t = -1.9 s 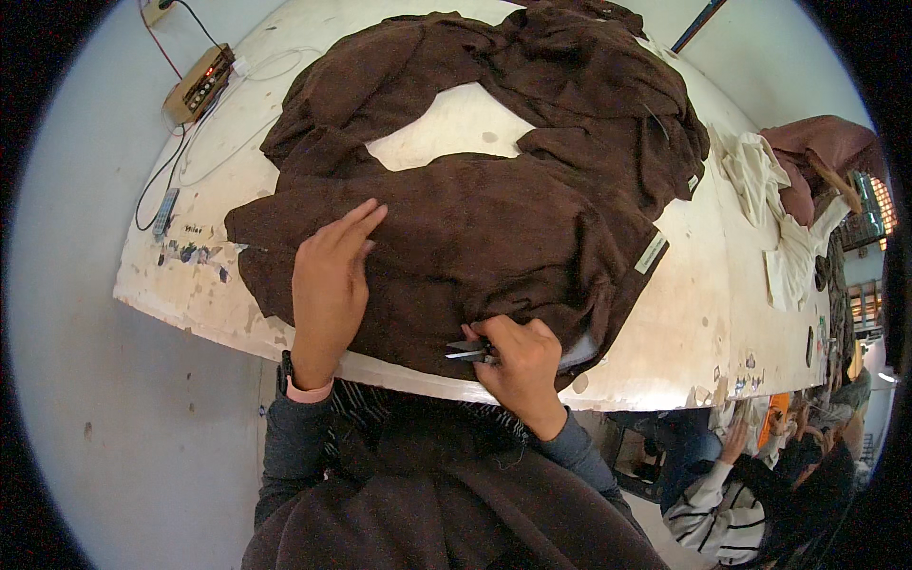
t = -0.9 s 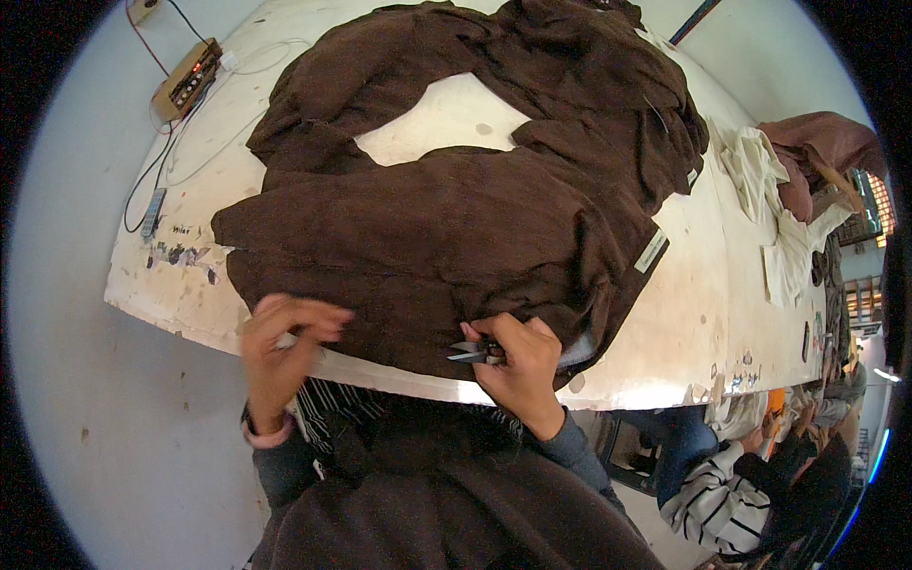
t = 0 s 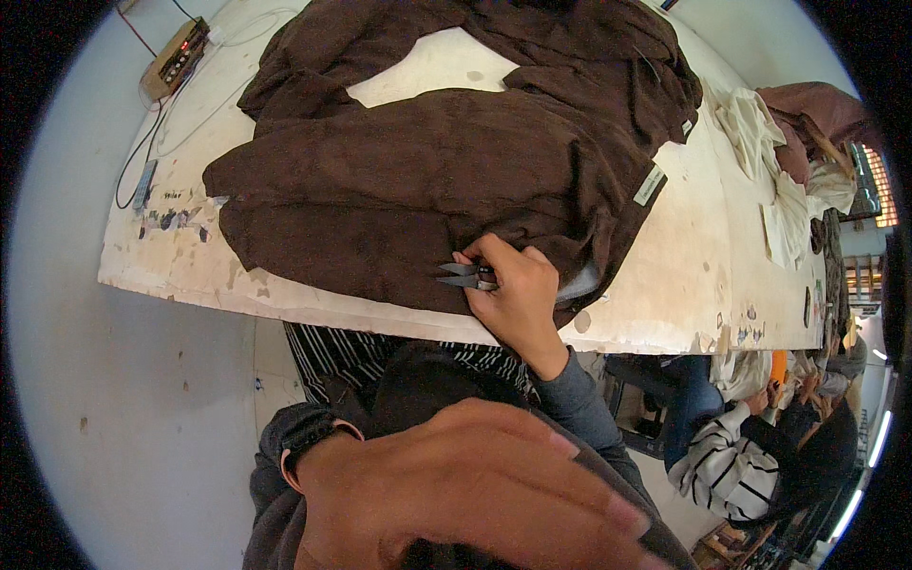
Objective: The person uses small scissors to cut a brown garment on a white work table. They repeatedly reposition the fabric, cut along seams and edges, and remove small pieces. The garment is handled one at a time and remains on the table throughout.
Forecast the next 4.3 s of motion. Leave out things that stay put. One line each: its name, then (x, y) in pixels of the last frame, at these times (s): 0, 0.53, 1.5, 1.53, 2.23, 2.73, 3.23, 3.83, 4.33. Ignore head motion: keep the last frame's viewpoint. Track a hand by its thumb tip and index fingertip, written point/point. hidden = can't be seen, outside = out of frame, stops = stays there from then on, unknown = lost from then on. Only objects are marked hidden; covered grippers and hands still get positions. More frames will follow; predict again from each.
small black thread scissors: (469, 276) (470, 276) (625, 266) (622, 264) (615, 260) (634, 222) (645, 226) (659, 218) (642, 258)
dark brown garment with label: (435, 199) (437, 198) (463, 204) (467, 200) (484, 188) (487, 189) (480, 192) stops
left hand: outside outside (584, 231)/(587, 186) (584, 230)/(581, 184) (579, 219)/(557, 182) (579, 227)/(559, 186) (572, 234)/(557, 192) (574, 240)/(563, 198) (575, 239)/(562, 198)
right hand: (461, 266)/(475, 263) (465, 267)/(476, 263) (616, 255)/(627, 254) (612, 257)/(624, 256) (601, 248)/(613, 249) (634, 224)/(640, 202) (650, 222)/(646, 208) (648, 201)/(645, 200) (625, 245)/(624, 231)

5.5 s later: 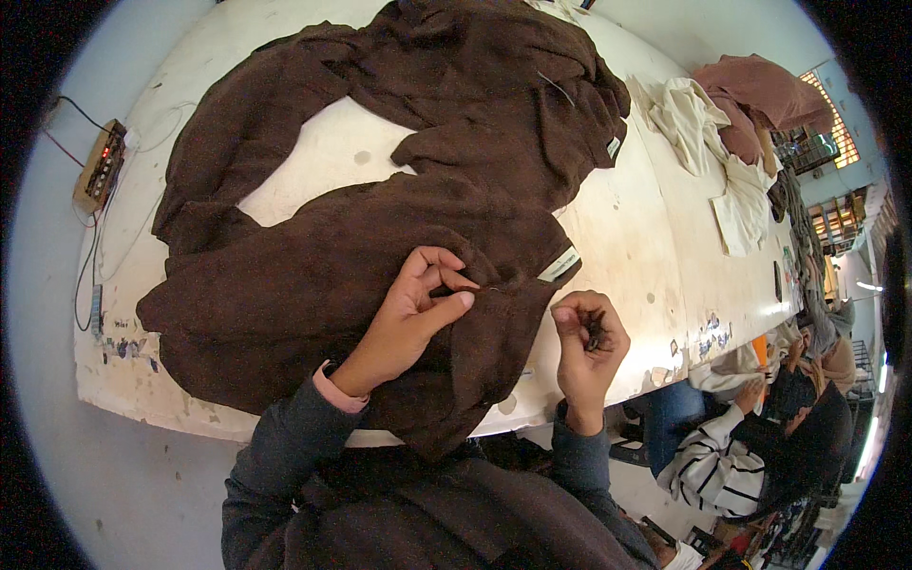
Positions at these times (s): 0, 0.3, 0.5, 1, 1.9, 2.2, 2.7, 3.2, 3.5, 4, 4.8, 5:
small black thread scissors: (593, 332) (536, 349) (481, 358) (418, 394) (507, 364) (502, 361) (370, 528) (405, 463) (370, 488) (408, 414) (461, 309) (492, 306)
dark brown garment with label: (359, 288) (336, 307) (303, 301) (280, 303) (324, 325) (317, 339) (255, 366) (234, 384) (233, 382) (254, 393) (306, 383) (318, 374)
left hand: (466, 297)/(461, 267) (422, 320)/(427, 303) (389, 351)/(384, 319) (345, 347)/(354, 349) (418, 400)/(407, 387) (482, 515)/(467, 467) (270, 428)/(239, 366) (259, 422)/(246, 367) (271, 426)/(256, 365) (275, 403)/(253, 403) (257, 387)/(234, 360) (264, 357)/(238, 320)
right hand: (545, 316)/(550, 308) (494, 334)/(520, 305) (424, 360)/(463, 314) (375, 377)/(413, 339) (455, 367)/(480, 325) (450, 381)/(470, 349) (361, 518)/(330, 499) (342, 439)/(309, 432) (342, 480)/(313, 460) (542, 540)/(549, 472) (415, 306)/(422, 280) (330, 286)/(344, 251)

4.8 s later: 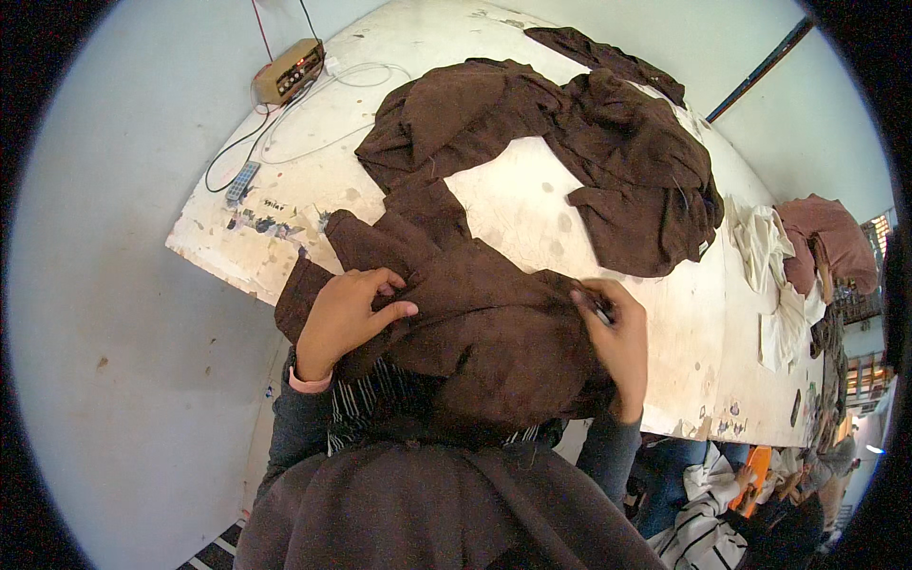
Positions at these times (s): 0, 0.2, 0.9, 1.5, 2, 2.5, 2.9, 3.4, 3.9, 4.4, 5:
small black thread scissors: (600, 309) (626, 310) (732, 312) (738, 286) (547, 326) (485, 321) (497, 325) (530, 329) (572, 341) (533, 334) (582, 307)
dark brown garment with label: (463, 321) (467, 321) (509, 314) (520, 316) (493, 308) (514, 305) (521, 305) (498, 318) (500, 324) (500, 312) (503, 335)
left hand: (415, 308)/(394, 281) (438, 287)/(422, 252) (319, 295)/(326, 274) (382, 297)/(372, 267) (435, 292)/(408, 252) (444, 322)/(418, 266) (443, 323)/(418, 266) (459, 340)/(442, 275) (448, 324)/(453, 296) (456, 328)/(469, 320) (461, 354)/(460, 329)
right hand: (573, 296)/(580, 283) (509, 261)/(520, 244) (701, 296)/(714, 283) (721, 274)/(723, 275) (533, 324)/(551, 304) (474, 318)/(486, 307) (475, 317)/(488, 307) (488, 308)/(498, 297) (525, 330)/(533, 304) (510, 333)/(533, 312) (540, 320)/(594, 274)

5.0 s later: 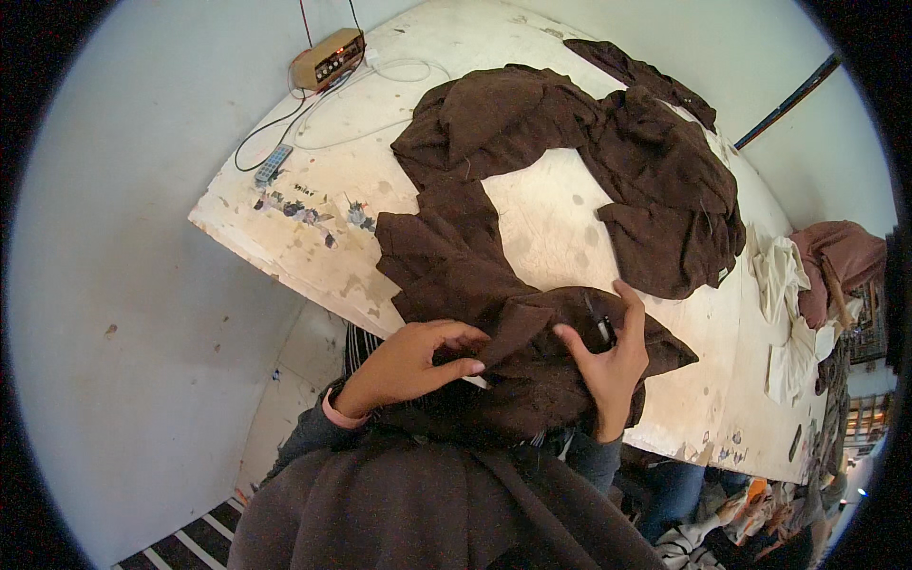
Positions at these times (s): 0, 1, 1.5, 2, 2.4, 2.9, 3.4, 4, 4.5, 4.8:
small black thread scissors: (600, 322) hidden hidden hidden hidden (538, 220) (731, 264) (603, 316) (567, 314) (569, 335)
dark brown garment with label: (489, 121) (504, 150) (483, 286) (565, 190) (593, 67) (526, 135) (545, 163) (513, 205) (510, 202) (516, 206)
left hand: (478, 357)/(478, 333) (455, 137)/(455, 130) (483, 372)/(487, 363) (480, 48)/(471, 57) (446, 129)/(434, 130) (463, 173)/(448, 142) (354, 204)/(360, 189) (452, 278)/(455, 240) (490, 298)/(501, 279) (496, 301)/(501, 296)
right hand: (557, 330)/(614, 290) (614, 486)/(615, 488) (510, 281)/(535, 258) (663, 150)/(649, 110) (691, 148)/(683, 115) (538, 221)/(554, 199) (723, 256)/(727, 235) (567, 304)/(570, 291) (534, 303)/(537, 294) (540, 322)/(545, 315)

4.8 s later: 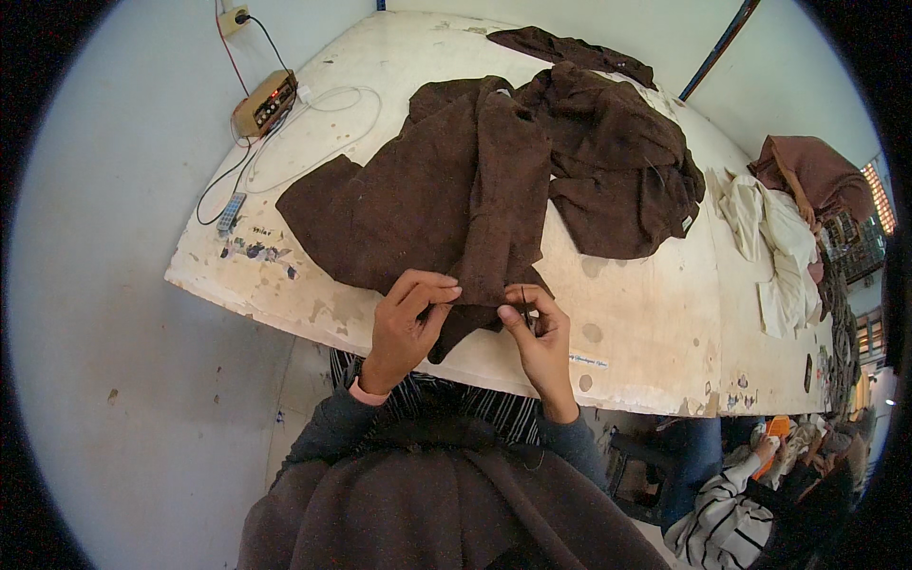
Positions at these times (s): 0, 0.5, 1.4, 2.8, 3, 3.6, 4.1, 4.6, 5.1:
small black thread scissors: (532, 313) (534, 318) (530, 330) (506, 288) (509, 305) (503, 339) (495, 331) (493, 344) (531, 305)
dark brown garment with label: (439, 199) (438, 207) (439, 209) (471, 227) stops
left hand: (451, 295)/(453, 289) (468, 301)/(460, 289) (475, 298)/(460, 277) (450, 378)/(448, 359) (455, 350)/(443, 311) (414, 306)/(426, 278) (432, 308)/(422, 298) (427, 299)/(431, 291) (454, 300)/(459, 309)
right hand: (500, 306)/(504, 299) (511, 306)/(526, 292) (513, 330)/(533, 318) (491, 290)/(489, 277) (480, 299)/(494, 286) (483, 340)/(487, 324) (474, 331)/(485, 310) (466, 339)/(499, 296) (483, 307)/(504, 266)

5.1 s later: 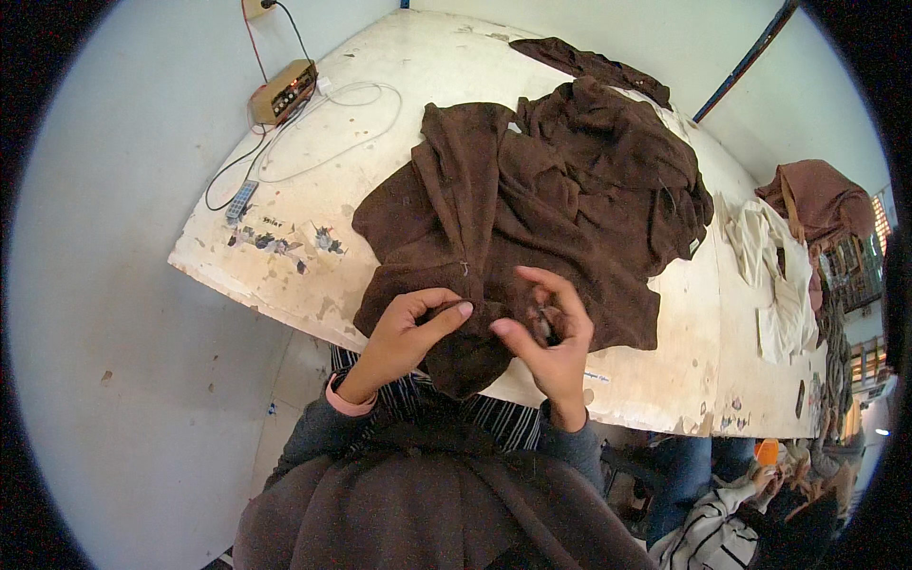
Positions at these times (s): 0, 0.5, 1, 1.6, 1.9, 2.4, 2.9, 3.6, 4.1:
small black thread scissors: (543, 319) (519, 333) (525, 328) (517, 327) (587, 325) (501, 365) (575, 292) (476, 361) (573, 333)
dark brown garment with label: (489, 239) (484, 239) (488, 241) (489, 244) (473, 240) (465, 244) (464, 241) (469, 248) (471, 238)
left hand: (466, 308)/(469, 318) (458, 296)/(458, 311) (466, 302)/(464, 315) (460, 305)/(458, 306) (233, 222)/(253, 205) (445, 384)/(435, 355) (449, 272)/(430, 285) (443, 231)/(437, 248) (444, 262)/(422, 232)
right hand: (496, 318)/(519, 278) (501, 331)/(515, 314) (505, 325)/(518, 317) (503, 320)/(514, 315) (554, 310)/(578, 296) (486, 369)/(505, 343) (542, 277)/(550, 275) (483, 358)/(476, 339) (557, 329)/(577, 325)

